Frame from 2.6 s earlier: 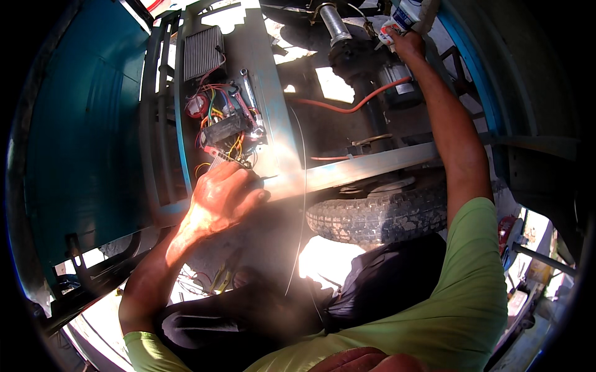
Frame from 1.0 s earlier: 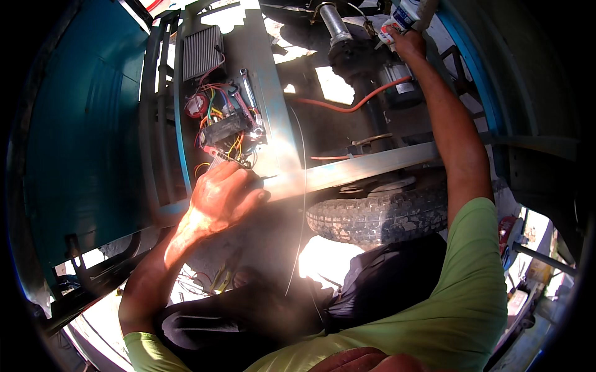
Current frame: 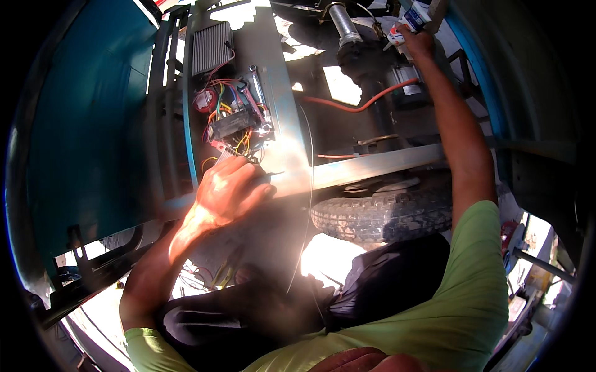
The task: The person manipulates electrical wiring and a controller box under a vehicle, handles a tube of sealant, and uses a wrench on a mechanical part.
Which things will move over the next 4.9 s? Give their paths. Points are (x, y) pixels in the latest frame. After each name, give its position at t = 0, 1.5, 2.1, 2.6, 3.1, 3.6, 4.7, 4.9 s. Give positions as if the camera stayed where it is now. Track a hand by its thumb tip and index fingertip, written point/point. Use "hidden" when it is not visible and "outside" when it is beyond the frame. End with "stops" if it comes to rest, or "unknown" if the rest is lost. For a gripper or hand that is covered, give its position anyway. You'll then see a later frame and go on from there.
right hand: (395, 25)/(406, 32) (398, 25)/(411, 36) (398, 25)/(412, 36) (398, 26)/(411, 36) (396, 27)/(410, 37) (394, 28)/(409, 40) (406, 19)/(418, 32) (405, 19)/(416, 31)

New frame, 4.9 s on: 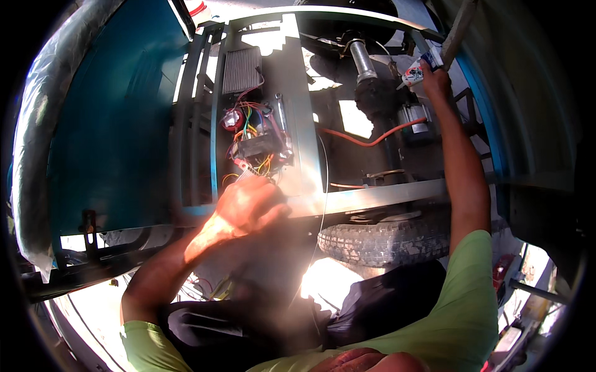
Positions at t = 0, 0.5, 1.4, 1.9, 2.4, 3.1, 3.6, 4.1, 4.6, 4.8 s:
right hand: (419, 60)/(428, 71) (427, 50)/(438, 56) (408, 68)/(421, 78) (416, 58)/(426, 70) (410, 64)/(422, 75) (405, 71)/(417, 77) (404, 72)/(418, 81) (409, 67)/(421, 78) (423, 53)/(438, 64) (428, 53)/(438, 62)

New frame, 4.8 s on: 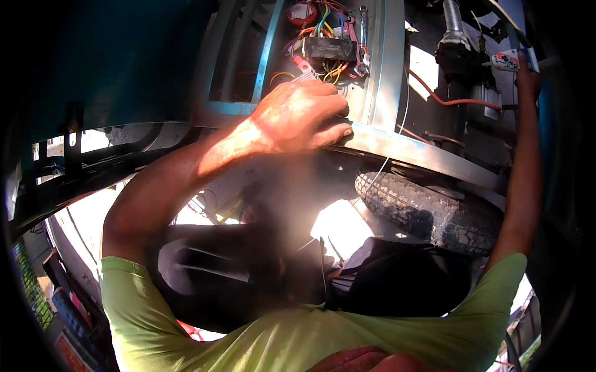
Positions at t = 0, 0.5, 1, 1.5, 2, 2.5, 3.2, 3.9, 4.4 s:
left hand: (340, 129)/(336, 114) (335, 126)/(336, 113) (330, 125)/(333, 113) stops
right hand: (518, 51)/(522, 65) (510, 56)/(518, 71) (510, 54)/(515, 66) (496, 54)/(503, 67) (491, 56)/(500, 69) (519, 48)/(526, 58) (503, 52)/(509, 67) (513, 54)/(519, 64) (505, 54)/(511, 68)

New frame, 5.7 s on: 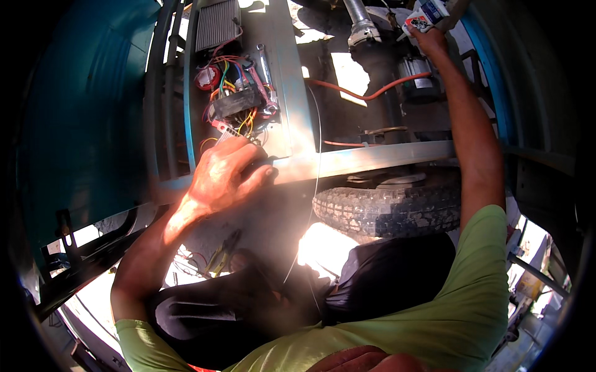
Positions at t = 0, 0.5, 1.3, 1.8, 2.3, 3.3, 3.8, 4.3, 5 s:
right hand: (407, 25)/(417, 31) (407, 21)/(418, 28) (423, 18)/(434, 27) (434, 15)/(441, 29) (428, 4)/(422, 1) (415, 6)/(407, 7) (417, 3)/(412, 13) (413, 4)/(402, 12) (415, 4)/(407, 14)

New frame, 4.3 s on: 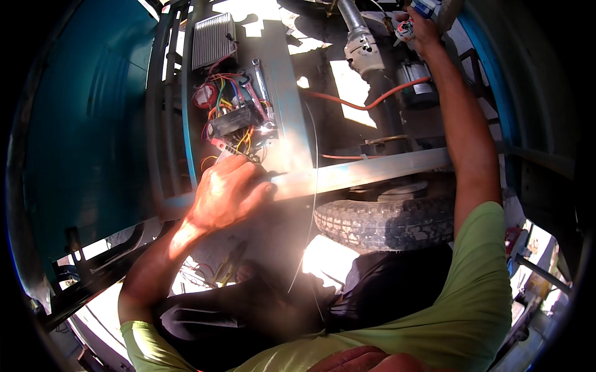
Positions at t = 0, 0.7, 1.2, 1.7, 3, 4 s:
right hand: (412, 7)/(401, 16) (414, 7)/(407, 18) (409, 7)/(405, 19) (409, 14)/(407, 19) (407, 24)/(420, 33) (407, 21)/(419, 34)

